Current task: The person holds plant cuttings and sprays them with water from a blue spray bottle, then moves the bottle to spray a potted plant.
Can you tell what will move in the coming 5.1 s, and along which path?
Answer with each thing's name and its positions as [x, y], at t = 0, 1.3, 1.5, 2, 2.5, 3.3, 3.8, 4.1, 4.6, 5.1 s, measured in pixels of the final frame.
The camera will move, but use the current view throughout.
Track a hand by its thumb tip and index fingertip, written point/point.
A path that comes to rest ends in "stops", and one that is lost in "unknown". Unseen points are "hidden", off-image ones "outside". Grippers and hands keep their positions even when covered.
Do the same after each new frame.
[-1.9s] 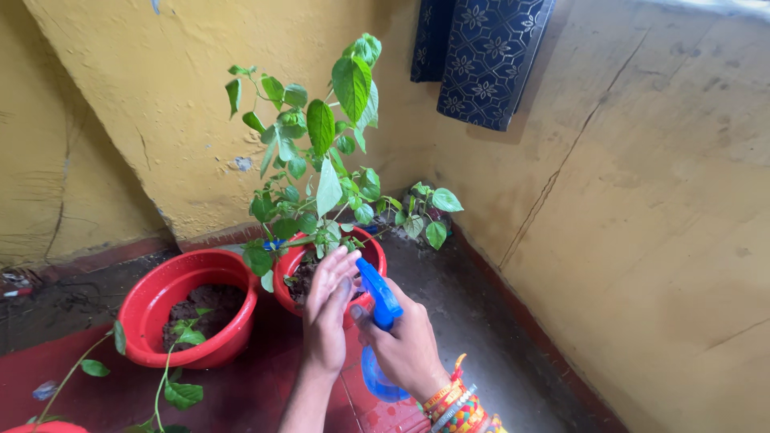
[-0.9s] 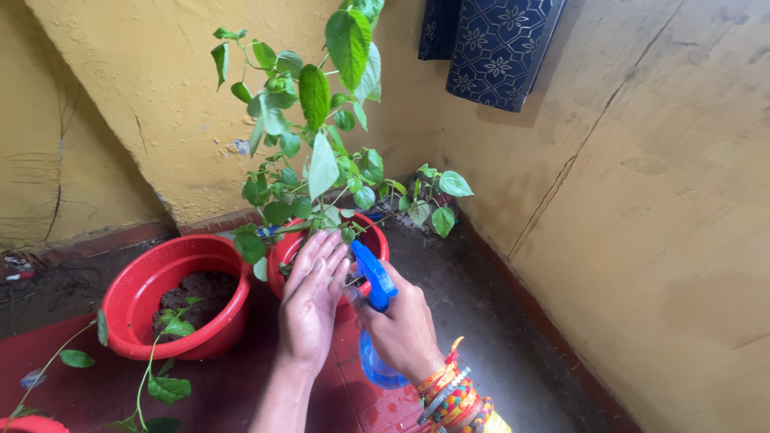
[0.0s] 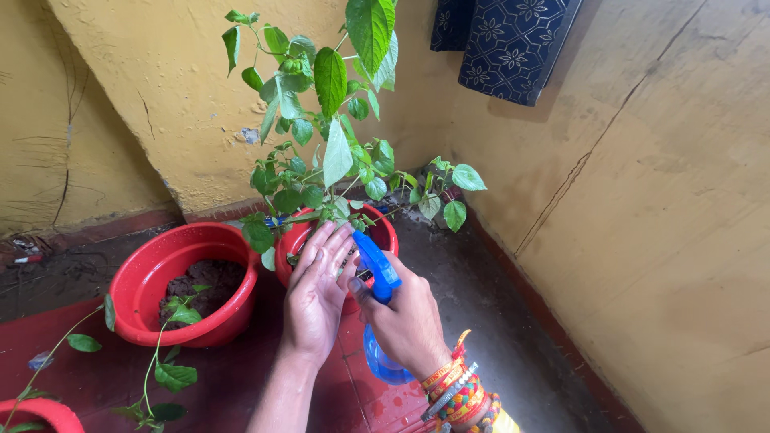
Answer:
blue spray bottle: [384, 289] [378, 288] [375, 288] [384, 283] [385, 282] [392, 282] [399, 277] [398, 278] [392, 284] [387, 287]
left hand: [316, 250]/[331, 222] [285, 245]/[317, 215] stops
right hand: [350, 282]/[361, 270] [343, 282]/[354, 268] [343, 284]/[354, 277] [349, 277]/[357, 256] [350, 278]/[362, 258] [352, 281]/[367, 262] [362, 278]/[378, 269] [363, 281]/[383, 286] [358, 291]/[369, 278] [354, 294]/[371, 286]

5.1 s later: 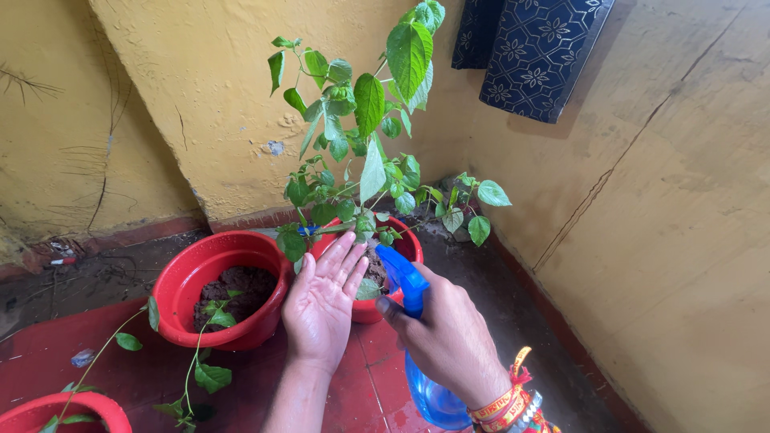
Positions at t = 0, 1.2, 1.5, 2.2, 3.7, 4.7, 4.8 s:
blue spray bottle: [414, 298] [418, 296] [419, 293] [397, 271] [415, 266] [409, 269] [407, 271]
left hand: [300, 257]/[344, 235] [298, 258]/[343, 234] [295, 259]/[338, 229] [285, 242]/[329, 211] [283, 232]/[340, 201] [277, 229]/[315, 198] [278, 230]/[318, 197]
right hand: [381, 305]/[397, 297] [378, 295]/[391, 270] [380, 292]/[388, 265] [362, 277]/[373, 230] [366, 267]/[381, 237] [359, 270]/[378, 252] [360, 276]/[378, 257]

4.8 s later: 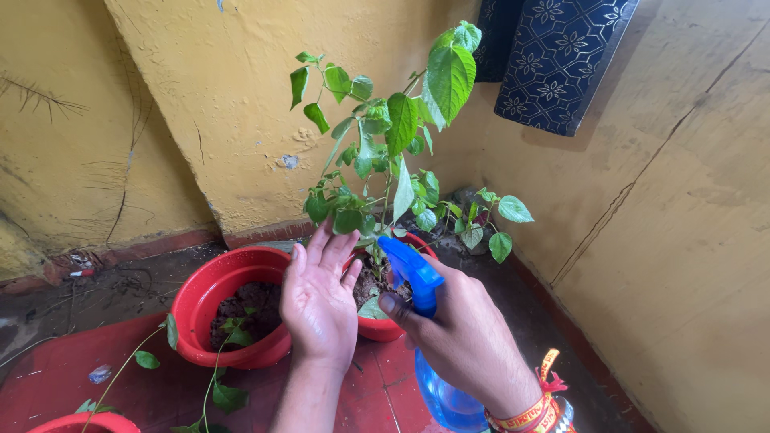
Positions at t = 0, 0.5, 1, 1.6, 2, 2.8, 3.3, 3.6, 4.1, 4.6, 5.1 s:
blue spray bottle: [425, 293] [428, 294] [427, 294] [429, 292] [428, 293] [427, 295] [444, 286] [446, 286] [449, 289] [450, 295] [452, 298]
left hand: [294, 250]/[333, 215] [296, 255]/[338, 225] [290, 254]/[325, 221] [293, 253]/[333, 221] [293, 254]/[333, 222] [295, 254]/[341, 224] [298, 257]/[341, 227] [302, 255]/[352, 236] [313, 255]/[358, 237] [313, 255]/[361, 236] [323, 253]/[366, 236]
right hand: [377, 298]/[395, 278] [378, 294]/[394, 261] [379, 295]/[397, 276] [379, 294]/[395, 265] [380, 297]/[399, 278] [380, 299]/[398, 274] [397, 287]/[417, 274] [399, 285]/[416, 269] [406, 295]/[424, 266] [407, 303]/[432, 286] [409, 309]/[429, 293]

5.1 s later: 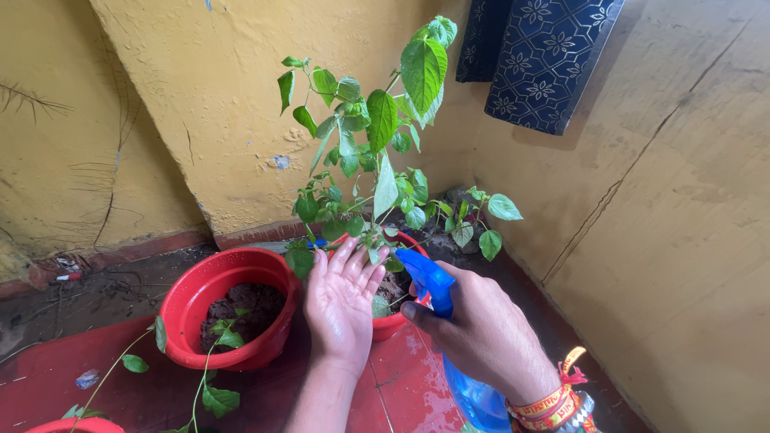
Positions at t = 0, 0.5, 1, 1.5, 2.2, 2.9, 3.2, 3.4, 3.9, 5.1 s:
blue spray bottle: [442, 297] [450, 299] [455, 300] [457, 299] [462, 295] [460, 295] [460, 294] [460, 295] [471, 291] [565, 293]
left hand: [314, 254]/[357, 237] [333, 256]/[365, 239] [339, 256]/[364, 248] [347, 251]/[375, 241] [346, 252]/[382, 241] [344, 251]/[376, 240] [348, 250]/[382, 242] [344, 250]/[378, 237] [350, 254]/[375, 246] [455, 240]/[485, 232]
right hand: [399, 309]/[420, 292] [413, 313]/[428, 287] [418, 317]/[433, 289] [420, 313]/[437, 296] [427, 308]/[445, 288] [429, 311]/[441, 290] [428, 308]/[437, 287] [429, 309]/[442, 290] [440, 305]/[443, 275] [521, 298]/[540, 292]

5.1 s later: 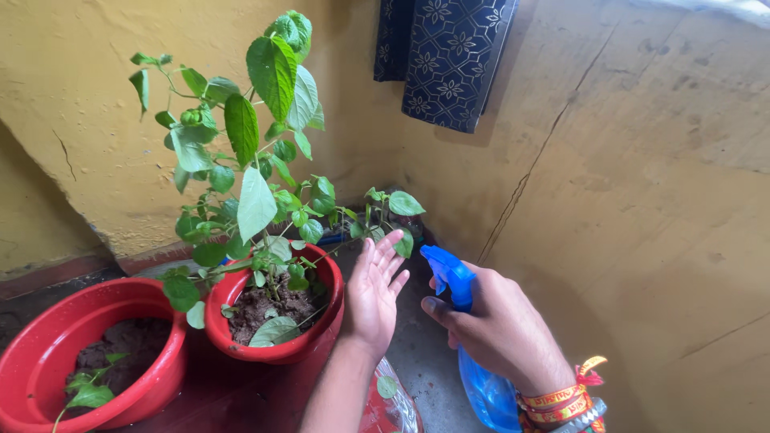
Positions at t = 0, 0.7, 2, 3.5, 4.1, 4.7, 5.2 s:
blue spray bottle: [461, 291] [466, 293] [463, 287] [475, 283] stops
left hand: [361, 243]/[397, 231] [363, 243]/[396, 237] [366, 245]/[400, 239] [365, 221]/[374, 210] [347, 231]/[384, 224] [327, 236]/[389, 231] [325, 236]/[386, 232]
right hand: [417, 301]/[440, 291] [423, 302]/[445, 292] [424, 299]/[444, 290] [432, 290]/[451, 282] [434, 287]/[454, 280] [432, 289]/[452, 280] [434, 294]/[453, 286]

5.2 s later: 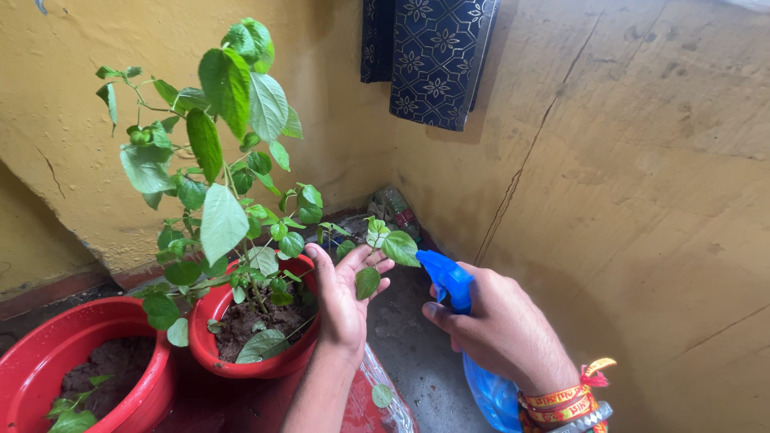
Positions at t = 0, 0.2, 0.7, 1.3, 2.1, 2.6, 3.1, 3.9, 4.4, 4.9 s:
blue spray bottle: [460, 295] [466, 293] [467, 294] [468, 295] [465, 290] [450, 286] [433, 298] [454, 290] stops
left hand: [307, 249]/[374, 241] [311, 250]/[373, 239] [313, 252]/[380, 238] [314, 254]/[380, 241] [315, 257]/[386, 246] [315, 257]/[392, 252] [385, 256]/[396, 262] [391, 270]/[392, 253] stops
right hand: [419, 309]/[439, 298] [422, 303]/[442, 290] [425, 303]/[446, 295] [425, 304]/[444, 289] [418, 301]/[437, 289] [421, 296]/[432, 292] [400, 316]/[404, 298] [416, 301]/[437, 301] [419, 298]/[440, 299] [411, 296]/[431, 301]

